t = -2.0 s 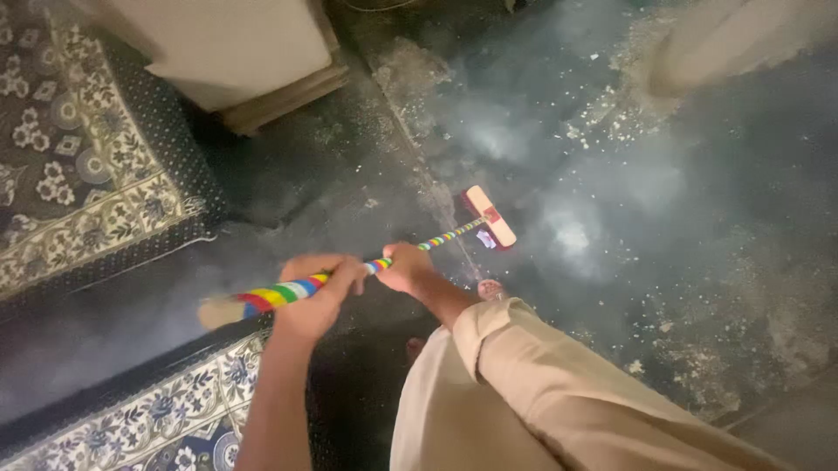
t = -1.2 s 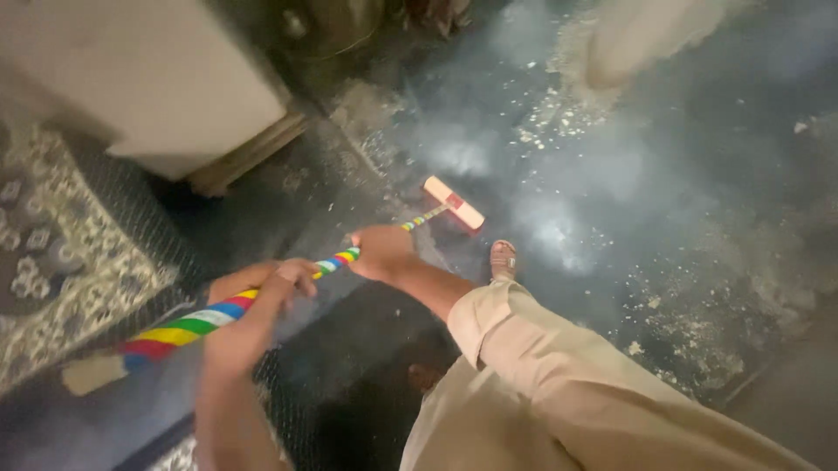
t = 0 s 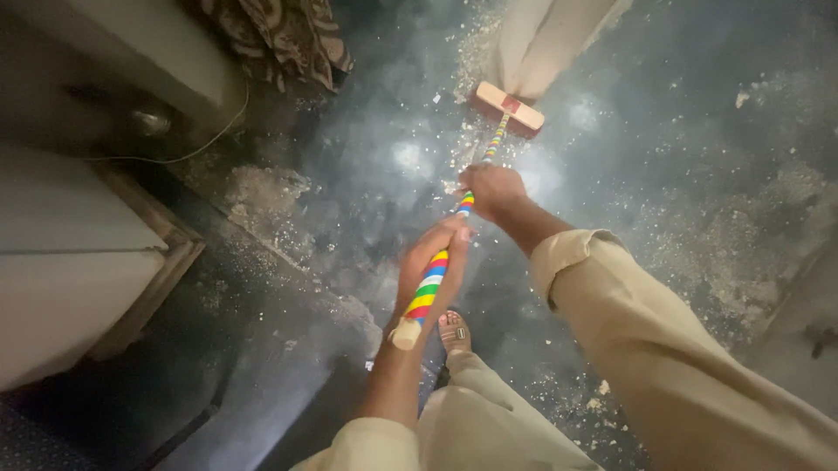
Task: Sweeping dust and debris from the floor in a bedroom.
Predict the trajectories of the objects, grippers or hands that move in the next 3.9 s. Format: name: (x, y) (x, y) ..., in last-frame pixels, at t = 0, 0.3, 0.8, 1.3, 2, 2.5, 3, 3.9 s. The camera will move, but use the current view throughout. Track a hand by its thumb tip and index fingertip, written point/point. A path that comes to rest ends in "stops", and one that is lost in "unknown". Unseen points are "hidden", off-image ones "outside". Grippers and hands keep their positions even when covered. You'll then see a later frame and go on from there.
broom with rainbow-striped handle: (466, 204) (466, 209) (411, 299) (268, 457) outside (385, 423) (424, 373) outside
left hand: (462, 233)/(466, 224) (470, 245)/(466, 249) (399, 351)/(397, 354) outside outside outside (404, 438)/(399, 439) outside
right hand: (461, 196)/(465, 187) (455, 208)/(470, 196) (409, 298)/(420, 273) (279, 426)/(305, 410) outside (405, 380)/(408, 370) (427, 350)/(434, 336) (214, 448)/(222, 435)

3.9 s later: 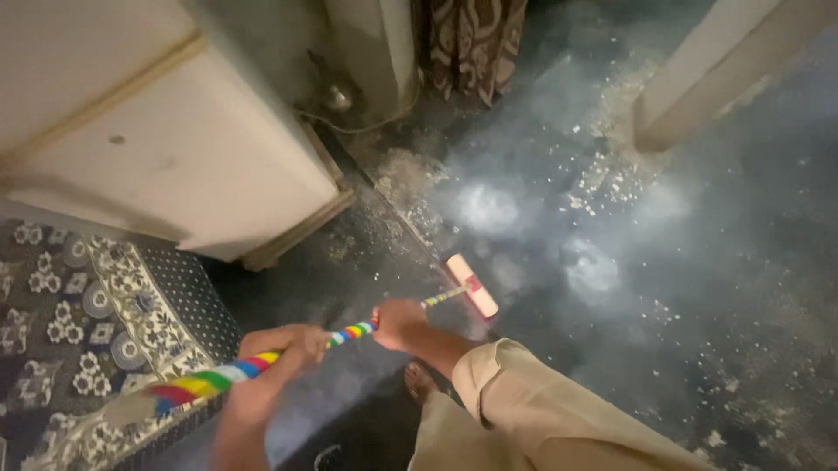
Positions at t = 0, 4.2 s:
broom with rainbow-striped handle: (354, 332) (641, 82)
left hand: (308, 348)/(308, 364) (614, 59)/(609, 61)
right hand: (377, 329)/(382, 323) (596, 97)/(593, 103)

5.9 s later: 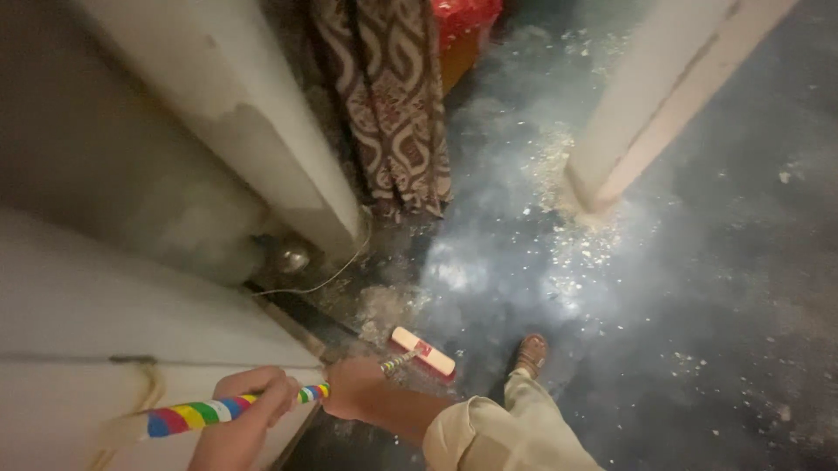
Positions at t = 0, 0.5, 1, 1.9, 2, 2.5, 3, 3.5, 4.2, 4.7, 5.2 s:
broom with rainbow-striped handle: (313, 392) (323, 356) (405, 228) (531, 42) (530, 22) outside outside outside outside (778, 43) outside
left hand: (293, 383)/(287, 408) (302, 355)/(299, 369) (447, 206)/(431, 226) outside/(547, 6) outside outside outside outside outside outside/(825, 1) outside
right hand: (330, 400)/(343, 393) (340, 367)/(347, 360) (428, 230)/(432, 225) (507, 74)/(511, 75) (512, 61)/(517, 61) (532, 10)/(533, 10) outside outside outside (763, 58)/(746, 57) outside

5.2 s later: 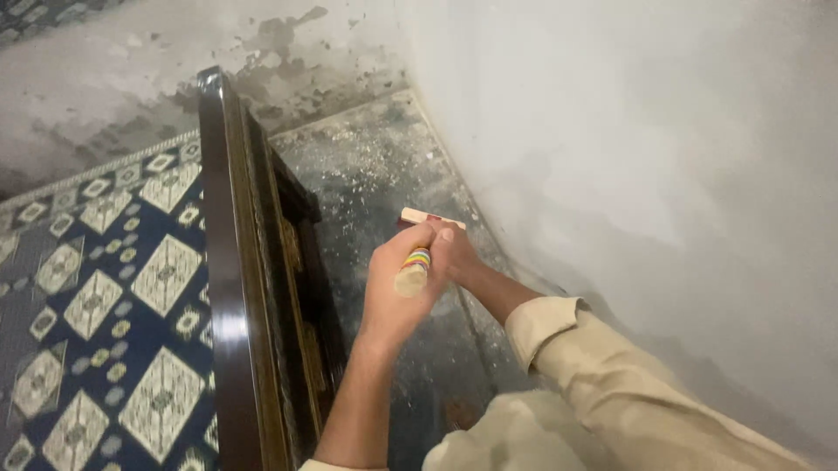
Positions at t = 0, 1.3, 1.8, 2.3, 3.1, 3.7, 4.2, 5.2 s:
broom with rainbow-striped handle: (419, 258) (535, 211) (453, 124) (409, 65) (345, 54) (298, 103) (248, 113) (46, 132)
left hand: (446, 236)/(434, 258) (611, 178)/(599, 192) (504, 75)/(501, 81) (441, 2)/(438, 19) outside/(364, 4) (291, 23)/(300, 44) (215, 43)/(228, 63) outside
right hand: (411, 240)/(402, 230) (506, 197)/(493, 198) (432, 134)/(427, 129) (394, 79)/(387, 84) (336, 82)/(337, 87) (276, 139)/(272, 148) (223, 152)/(221, 155) (50, 184)/(49, 185)

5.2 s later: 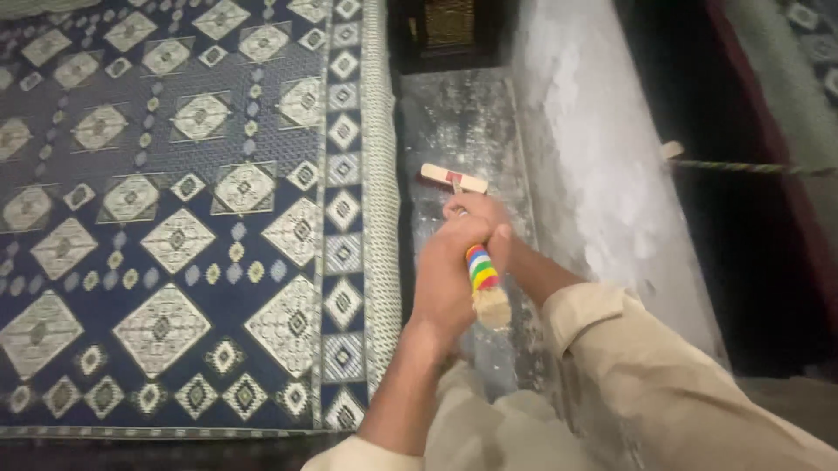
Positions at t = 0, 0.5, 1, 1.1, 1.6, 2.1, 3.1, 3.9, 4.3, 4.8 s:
broom with rainbow-striped handle: (478, 259) (446, 120) (437, 0) outside outside (436, 6) (422, 31) outside outside (471, 5)
left hand: (506, 232)/(488, 251) (457, 52)/(444, 77) outside outside outside outside outside outside outside outside
right hand: (450, 224)/(453, 220) (421, 111)/(422, 107) (427, 36)/(425, 32) (429, 33)/(427, 29) (432, 40)/(429, 36) (431, 44)/(423, 39) (430, 81)/(425, 83) (442, 34)/(434, 31) (464, 24)/(458, 22) (473, 52)/(466, 46)

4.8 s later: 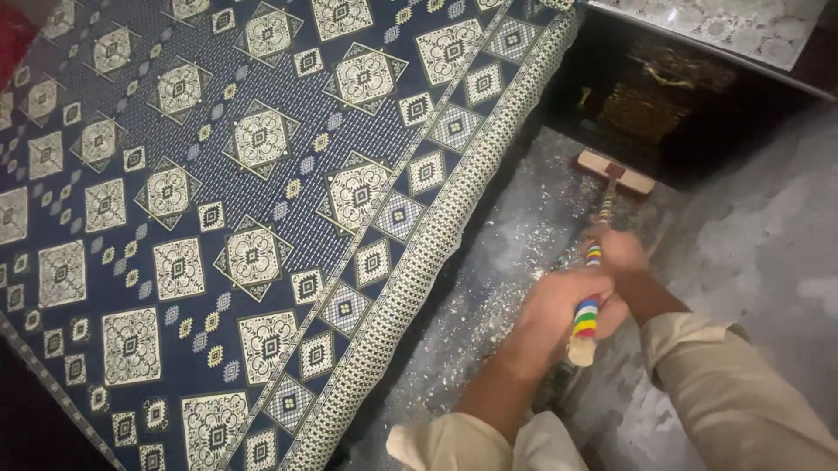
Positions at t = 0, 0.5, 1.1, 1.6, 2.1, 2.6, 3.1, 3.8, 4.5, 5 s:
broom with rainbow-striped handle: (593, 254) (533, 296) (452, 365) (473, 361) (590, 278) (641, 259) (635, 261) (582, 321) (458, 470) outside
left hand: (607, 307)/(591, 316) (542, 361)/(522, 360) (426, 467)/(415, 456) (463, 462)/(448, 445) (596, 358)/(582, 349) (655, 309)/(642, 322) (659, 307)/(640, 305) (599, 409)/(575, 389) outside outside
right hand: (584, 256)/(583, 237) (533, 292)/(532, 283) (461, 357)/(465, 343) (477, 346)/(483, 332) (585, 277)/(587, 263) (624, 261)/(631, 246) (614, 268)/(619, 256) (583, 318)/(588, 309) (484, 410)/(493, 393) (482, 399)/(491, 378)

